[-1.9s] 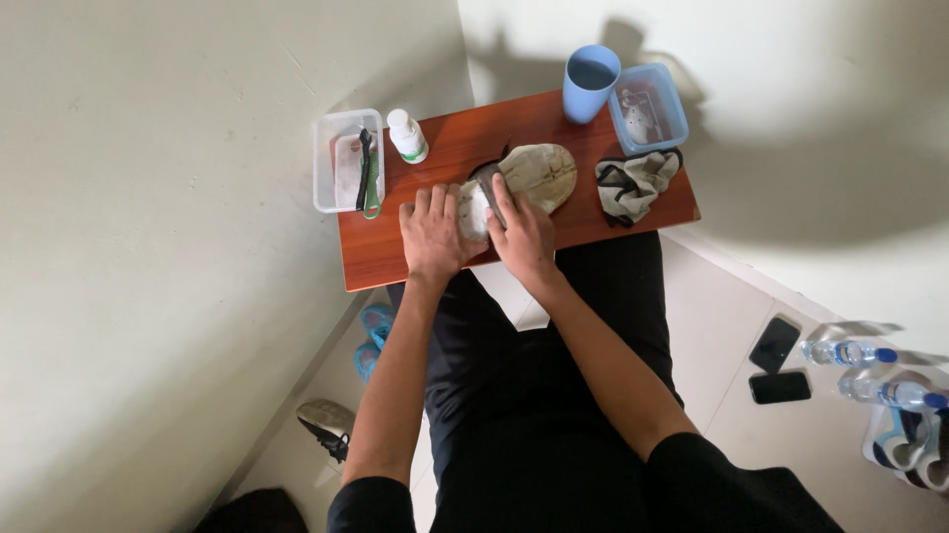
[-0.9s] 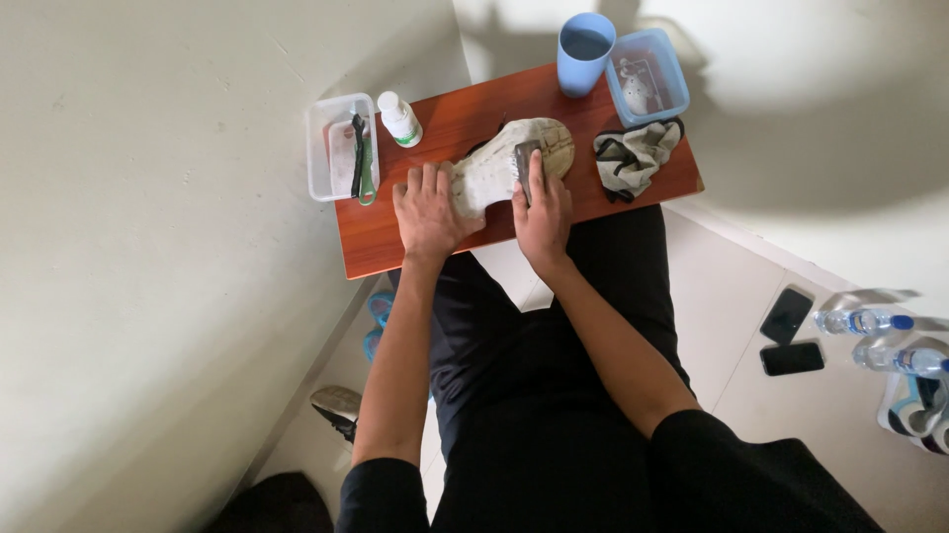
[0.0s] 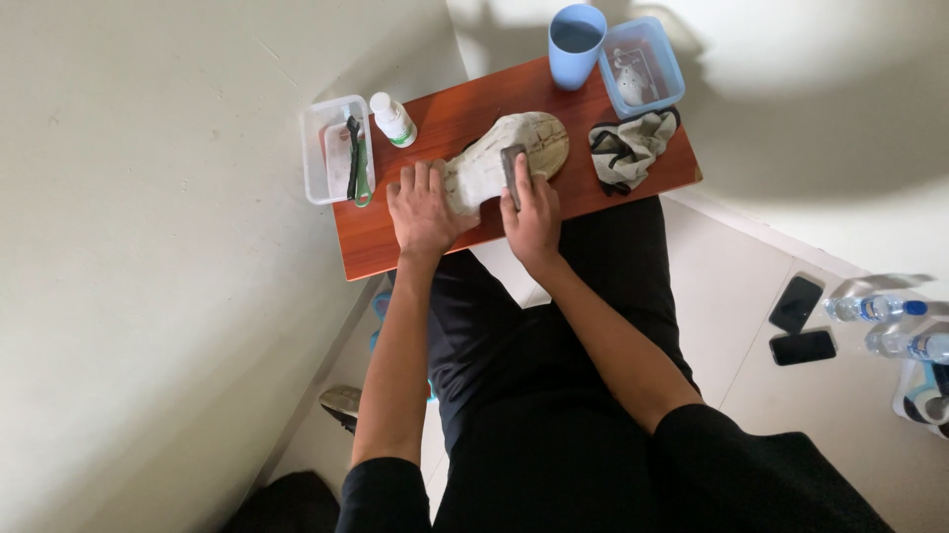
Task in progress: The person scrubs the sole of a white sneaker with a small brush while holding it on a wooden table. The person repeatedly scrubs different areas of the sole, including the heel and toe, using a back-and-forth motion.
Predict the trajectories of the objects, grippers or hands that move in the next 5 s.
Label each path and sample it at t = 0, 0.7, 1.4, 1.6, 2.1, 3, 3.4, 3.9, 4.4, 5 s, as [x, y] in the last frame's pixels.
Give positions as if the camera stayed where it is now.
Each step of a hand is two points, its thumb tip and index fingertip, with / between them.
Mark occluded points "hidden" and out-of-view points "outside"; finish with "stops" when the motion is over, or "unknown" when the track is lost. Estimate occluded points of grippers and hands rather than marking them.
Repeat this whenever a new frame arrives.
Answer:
small dark scrub brush: [515, 172] [517, 169] [488, 179] [521, 164] [511, 170] [518, 167] [523, 164] [523, 164] [514, 168] [492, 179]
right hand: [502, 188]/[517, 152] [506, 185]/[520, 150] [480, 197]/[486, 161] [508, 181]/[523, 144] [499, 186]/[513, 149] [508, 184]/[524, 147] [512, 181]/[525, 143] [512, 179]/[523, 144] [505, 186]/[515, 147] [483, 200]/[488, 160]

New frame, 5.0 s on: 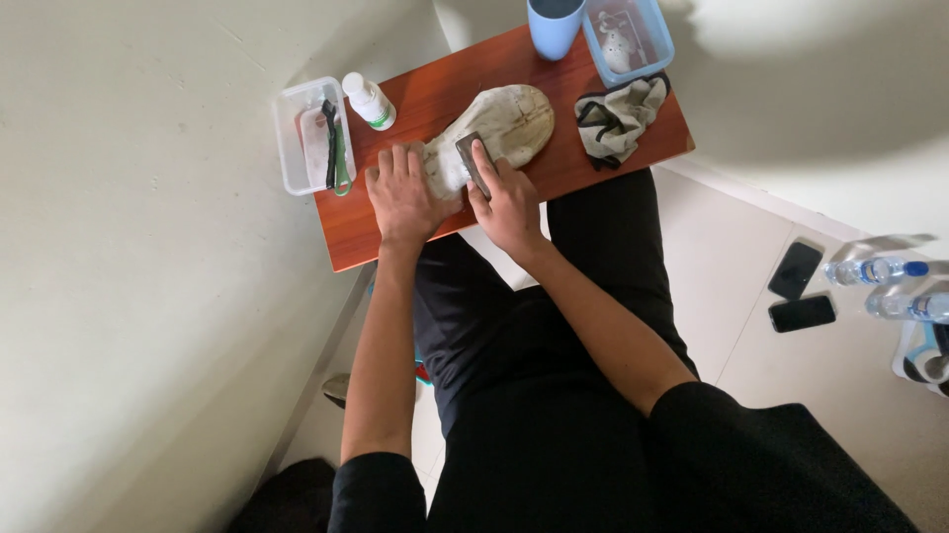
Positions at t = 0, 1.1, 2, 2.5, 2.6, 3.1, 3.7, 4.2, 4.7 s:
small dark scrub brush: [476, 161] [487, 149] [471, 159] [474, 156] [491, 146] [480, 153] [492, 144] [478, 150] [491, 143]
right hand: [469, 183]/[471, 141] [484, 170]/[482, 128] [466, 181]/[464, 139] [470, 179]/[468, 137] [488, 165]/[489, 122] [476, 174]/[477, 132] [486, 164]/[489, 120] [476, 173]/[476, 130] [482, 165]/[489, 122]

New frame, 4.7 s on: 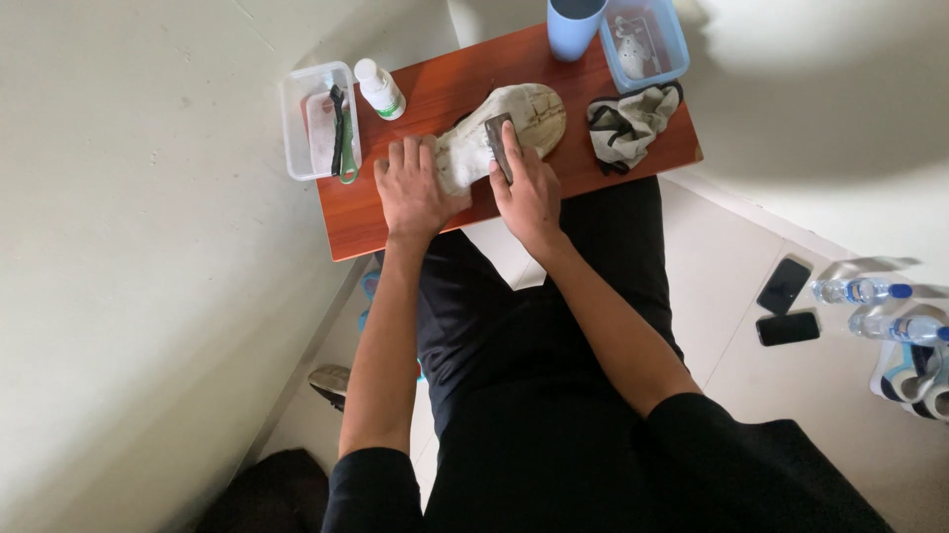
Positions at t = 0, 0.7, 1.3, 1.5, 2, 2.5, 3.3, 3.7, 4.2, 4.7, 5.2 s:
small dark scrub brush: [503, 144] [476, 153] [498, 160] [499, 129] [509, 168] [502, 132] [502, 176] [486, 115] [478, 116] [481, 151] [485, 178]
right hand: [492, 165]/[503, 123] [468, 174]/[475, 132] [485, 178]/[501, 139] [489, 148]/[501, 108] [499, 191]/[509, 152] [493, 158]/[501, 115] [495, 195]/[495, 158] [477, 140]/[480, 98] [471, 136]/[473, 92] [477, 171]/[472, 132] [480, 198]/[475, 160]

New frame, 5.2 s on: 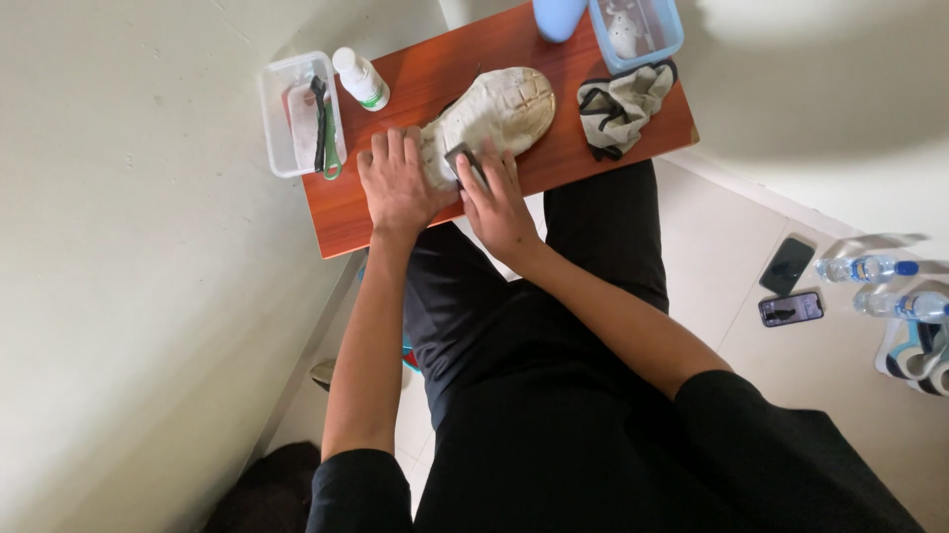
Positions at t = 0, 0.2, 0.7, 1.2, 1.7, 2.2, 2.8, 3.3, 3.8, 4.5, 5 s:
small dark scrub brush: [467, 169] [447, 119] [452, 148] [460, 169] [491, 93] [481, 120] [489, 106] [465, 137] [449, 163] [469, 152] [487, 80]
right hand: [464, 189]/[455, 151] [439, 135]/[431, 93] [446, 168]/[437, 127] [459, 194]/[449, 157] [485, 120]/[484, 71] [477, 135]/[467, 93] [485, 127]/[474, 83] [462, 157]/[453, 114] [445, 183]/[435, 143] [463, 175]/[459, 133] [477, 98]/[482, 51]

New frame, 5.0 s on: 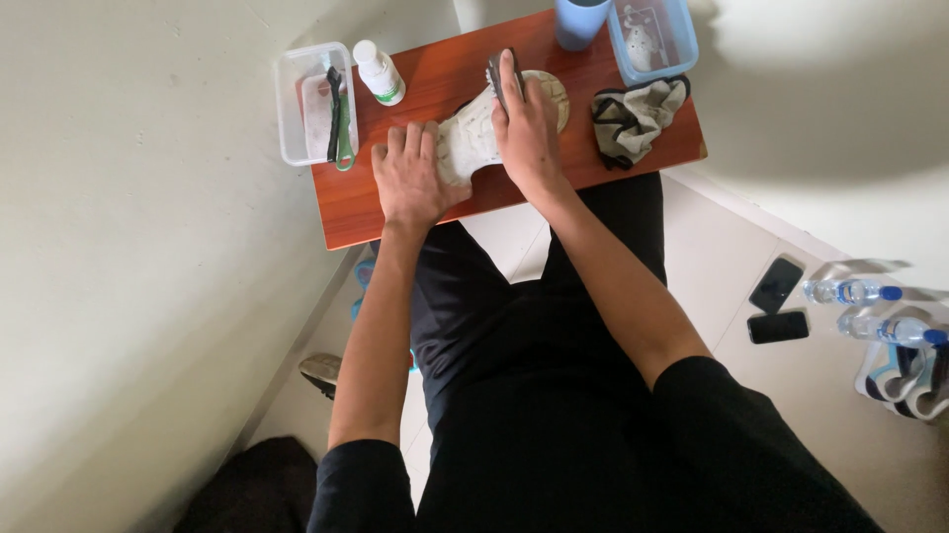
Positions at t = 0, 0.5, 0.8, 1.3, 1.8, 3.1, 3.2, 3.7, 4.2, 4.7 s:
small dark scrub brush: [507, 81] [516, 139] [501, 87] [499, 118] [503, 158] [483, 156] [473, 130] [477, 156] [480, 174] [472, 157]
right hand: [495, 99]/[504, 53] [504, 154]/[513, 109] [485, 106]/[493, 56] [490, 137]/[493, 91] [492, 176]/[492, 133] [476, 174]/[473, 130] [464, 150]/[463, 103] [470, 175]/[467, 132] [473, 193]/[468, 150] [467, 176]/[459, 134]

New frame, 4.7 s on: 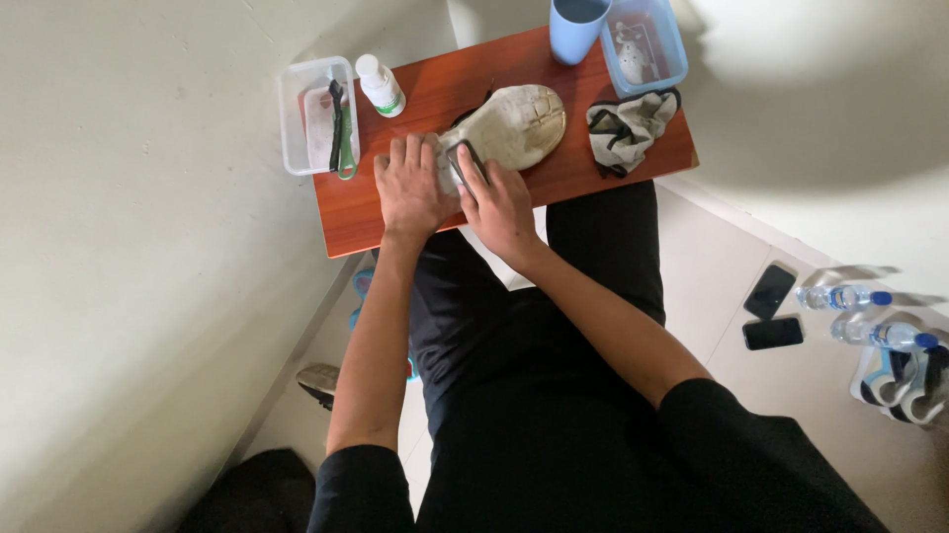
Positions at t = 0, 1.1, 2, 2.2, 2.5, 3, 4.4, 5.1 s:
small dark scrub brush: [467, 167] [453, 132] [478, 178] [471, 155] [497, 111] [499, 117] [515, 107] [513, 108]
right hand: [463, 186]/[454, 145] [444, 152]/[442, 106] [471, 199]/[466, 156] [465, 174]/[459, 130] [491, 131]/[495, 83] [493, 135]/[491, 88] [507, 124]/[513, 75] [508, 124]/[512, 77]

